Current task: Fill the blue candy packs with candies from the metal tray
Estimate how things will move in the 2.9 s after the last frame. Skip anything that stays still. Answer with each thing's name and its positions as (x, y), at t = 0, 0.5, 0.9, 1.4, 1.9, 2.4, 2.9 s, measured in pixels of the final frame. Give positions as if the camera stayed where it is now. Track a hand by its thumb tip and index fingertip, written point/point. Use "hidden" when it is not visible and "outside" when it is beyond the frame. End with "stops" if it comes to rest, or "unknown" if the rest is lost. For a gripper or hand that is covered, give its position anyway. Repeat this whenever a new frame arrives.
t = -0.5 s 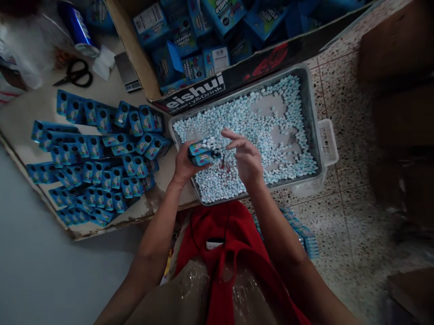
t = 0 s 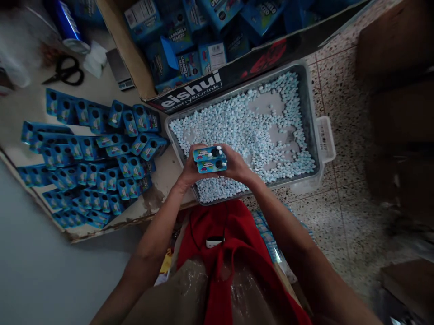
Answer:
handful of pale blue candies: hidden hidden hidden (239, 145) (226, 144) hidden hidden
left hand: (219, 178)/(207, 149) (212, 166)/(209, 147) (202, 167)/(203, 148) (207, 163)/(202, 143) (209, 167)/(209, 148) (215, 161)/(211, 141) (206, 173)/(200, 153)
right hand: (214, 170)/(211, 148) (226, 150)/(219, 137) (209, 141)/(213, 132) (248, 131)/(232, 139) (236, 130)/(228, 147) (262, 143)/(257, 148) (213, 160)/(206, 151)

